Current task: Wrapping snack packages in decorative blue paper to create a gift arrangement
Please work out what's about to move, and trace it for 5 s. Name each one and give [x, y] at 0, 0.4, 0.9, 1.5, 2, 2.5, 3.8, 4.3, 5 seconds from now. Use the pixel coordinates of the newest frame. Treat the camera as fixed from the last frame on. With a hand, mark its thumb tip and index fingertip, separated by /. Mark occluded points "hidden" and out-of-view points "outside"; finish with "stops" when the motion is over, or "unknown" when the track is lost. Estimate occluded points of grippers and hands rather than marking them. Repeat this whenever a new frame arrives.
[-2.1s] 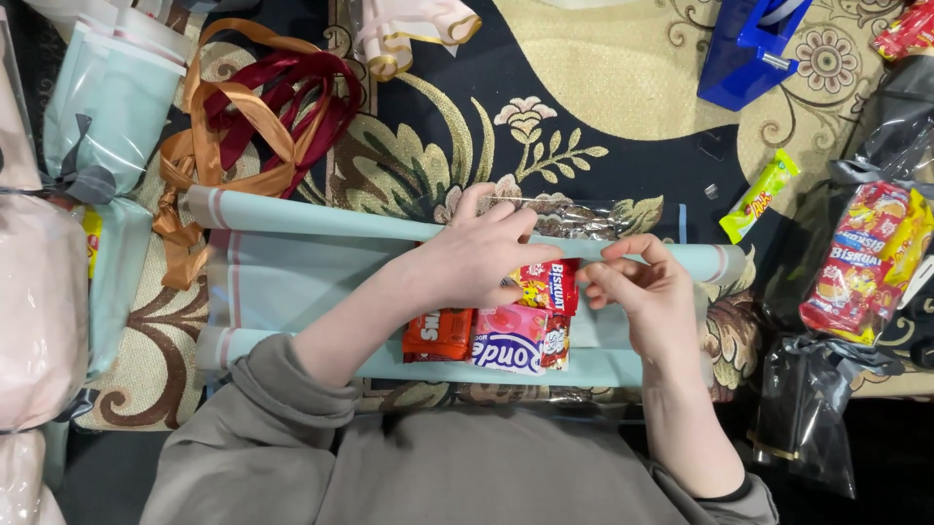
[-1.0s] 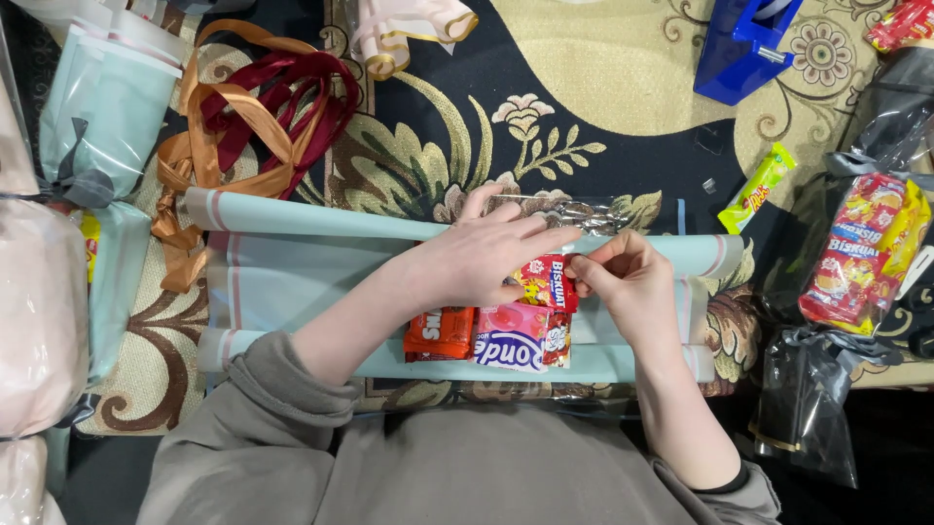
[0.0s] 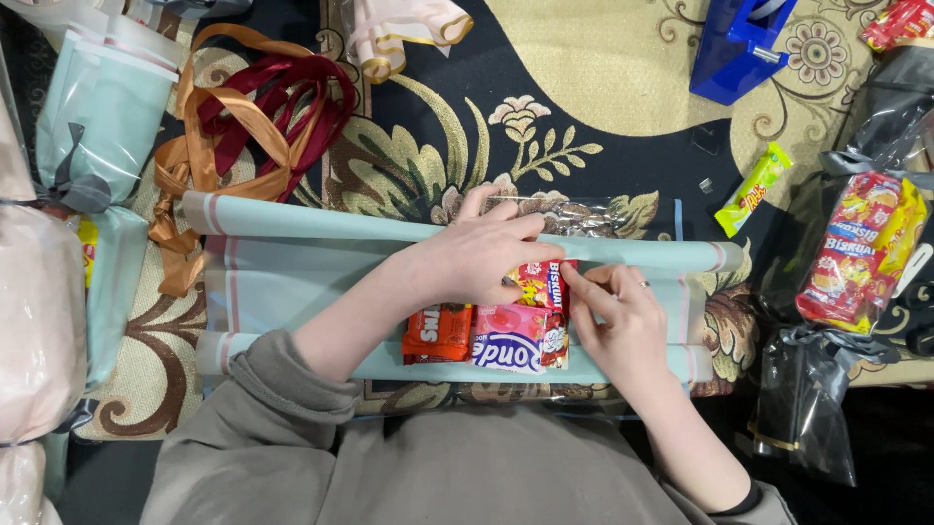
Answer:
left hand: [516, 286]/[555, 253] [516, 289]/[554, 252] [518, 286]/[536, 258] [514, 286]/[538, 257] [515, 287]/[539, 258] [491, 258]/[501, 262] [457, 233]/[478, 234] [472, 244]/[486, 248] [497, 260]/[487, 249]
right hand: [584, 287]/[565, 274] [592, 289]/[568, 278] [813, 41]/[796, 29] [767, 39]/[778, 47] [745, 88]/[753, 93] [742, 85]/[743, 88] [535, 266]/[528, 243] [545, 267]/[527, 242] [537, 286]/[502, 262]

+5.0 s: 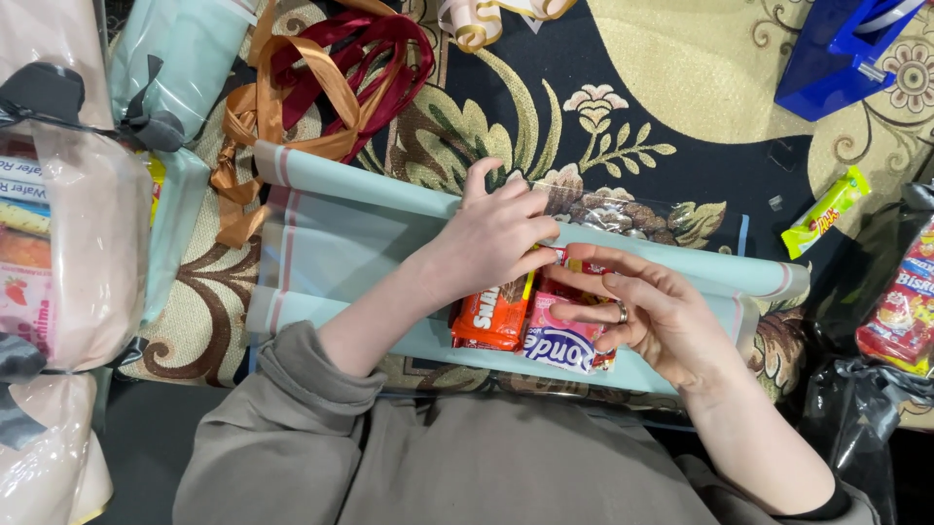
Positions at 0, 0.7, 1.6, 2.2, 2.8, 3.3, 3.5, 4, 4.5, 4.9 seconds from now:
left hand: [558, 251]/[549, 239] [490, 223]/[503, 222] [478, 238]/[483, 230] [477, 238]/[486, 231] [478, 237]/[485, 231] [480, 234]/[483, 233] [479, 236]/[483, 231] [470, 221]/[488, 212] [470, 225]/[484, 219] [466, 229]/[480, 227]
right hand: [608, 283]/[570, 254] [551, 251]/[555, 235] [844, 93]/[828, 81] [885, 48]/[900, 74] [841, 98]/[838, 111] [835, 102]/[835, 110] [831, 109]/[832, 111] [589, 205]/[581, 179] [528, 250]/[515, 214] [535, 248]/[521, 201]

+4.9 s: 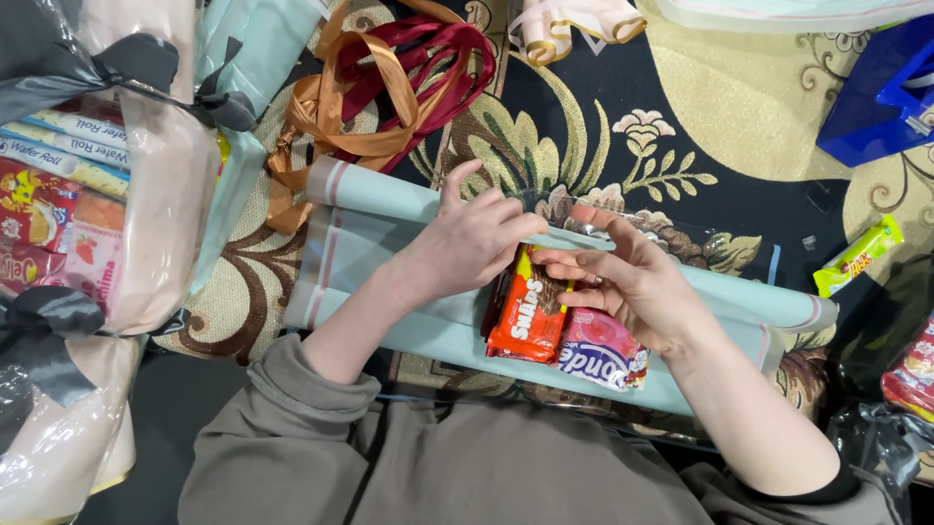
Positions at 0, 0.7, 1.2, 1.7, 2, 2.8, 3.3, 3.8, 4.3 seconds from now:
light blue wrapping paper: [544, 289] [545, 292] [546, 293] [544, 295] [544, 294] [548, 295] [546, 299] [553, 283] [556, 265]
bundle of snack packets: [571, 314] [571, 314] [571, 314] [571, 314] [571, 314] [571, 314] [570, 316] [578, 302] [587, 292]
clear cellophane sheet with blue border: [531, 306] [531, 306] [531, 306] [531, 306] [531, 306] [530, 302] [532, 302] [542, 291] [553, 271]
left hand: [515, 237]/[530, 237] [542, 245]/[535, 240] [517, 237]/[531, 241] [516, 237]/[525, 243] [520, 236]/[525, 244] [548, 249]/[540, 248] [613, 285]/[579, 243] [614, 295]/[609, 223] [617, 282]/[608, 219]
right hand: [583, 262]/[571, 215] [591, 264]/[564, 246] [555, 256]/[548, 254] [527, 260]/[545, 258] [538, 251]/[543, 248] [627, 230]/[629, 198] [605, 232]/[601, 223] [608, 209]/[607, 199] [628, 182]/[626, 180]

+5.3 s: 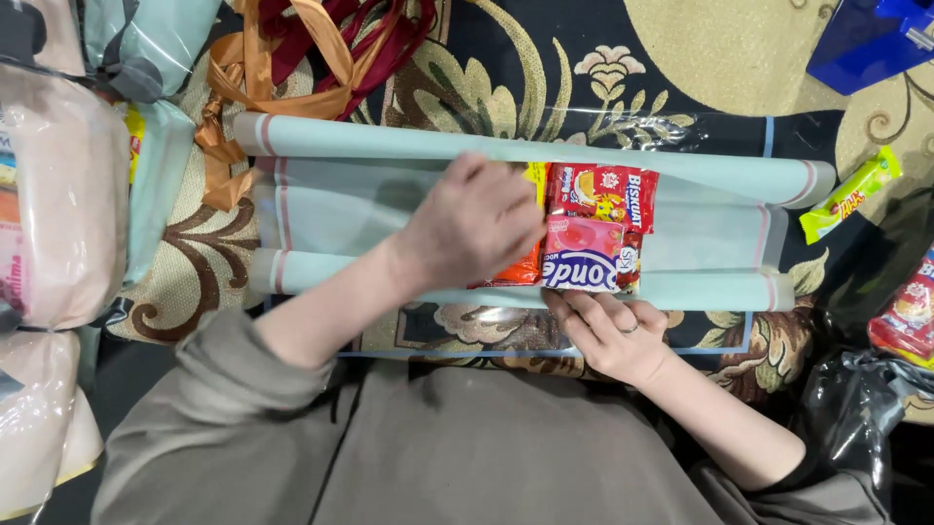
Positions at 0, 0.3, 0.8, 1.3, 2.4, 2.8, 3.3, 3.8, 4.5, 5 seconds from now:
left hand: [541, 223]/[522, 221] [503, 294]/[513, 279] [507, 290]/[512, 287] [525, 298]/[524, 304] [538, 300]/[547, 298] [566, 295]/[578, 283] [584, 291]/[587, 287] [584, 293]/[593, 285] [499, 294]/[492, 262] [488, 268]/[482, 260]
right hand: [548, 297]/[565, 307] [556, 291]/[567, 300] [567, 286]/[572, 287] [574, 295]/[574, 279] [584, 285]/[589, 287] [606, 301]/[632, 284] [614, 289]/[617, 282] [592, 285]/[594, 274] [587, 289]/[588, 281] [582, 289]/[587, 278]

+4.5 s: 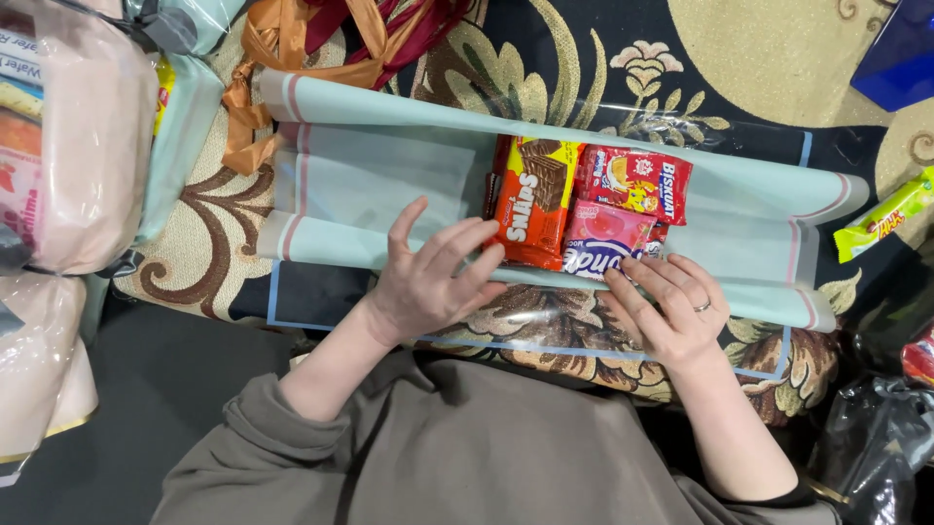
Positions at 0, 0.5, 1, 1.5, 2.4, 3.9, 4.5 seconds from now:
left hand: [512, 282]/[509, 247] [504, 254]/[498, 245] [489, 251]/[486, 255] [482, 263]/[478, 276] [534, 291]/[541, 292] [578, 278]/[583, 289] [581, 274]/[584, 287]
right hand: [604, 286]/[606, 276] [599, 286]/[605, 274] [605, 279]/[609, 273] [618, 298]/[633, 293] [618, 299]/[620, 304] [615, 292]/[617, 286] [614, 291]/[615, 287]

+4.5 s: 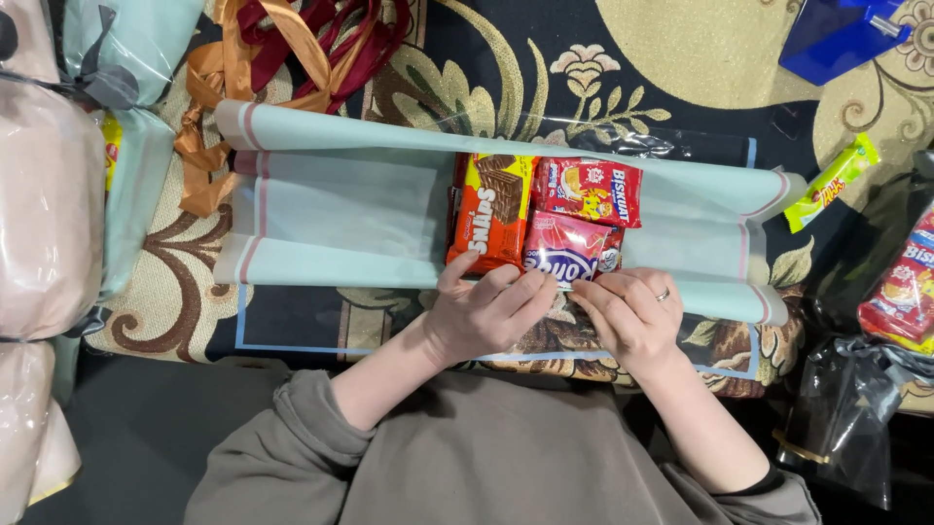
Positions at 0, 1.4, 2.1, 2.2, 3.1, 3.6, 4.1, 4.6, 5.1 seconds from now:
left hand: [540, 277]/[545, 288] [552, 279]/[556, 288] [553, 278]/[553, 295] [554, 280]/[554, 297] [558, 279]/[556, 293] [547, 273]/[552, 288] [554, 274]/[572, 274] stops
right hand: [576, 289]/[577, 284] [533, 216]/[540, 206] [905, 19]/[885, 49] [912, 7]/[893, 57] [852, 49]/[845, 64] [892, 49]/[886, 57] [586, 299]/[609, 290] [578, 291]/[600, 299] [576, 292]/[591, 298]

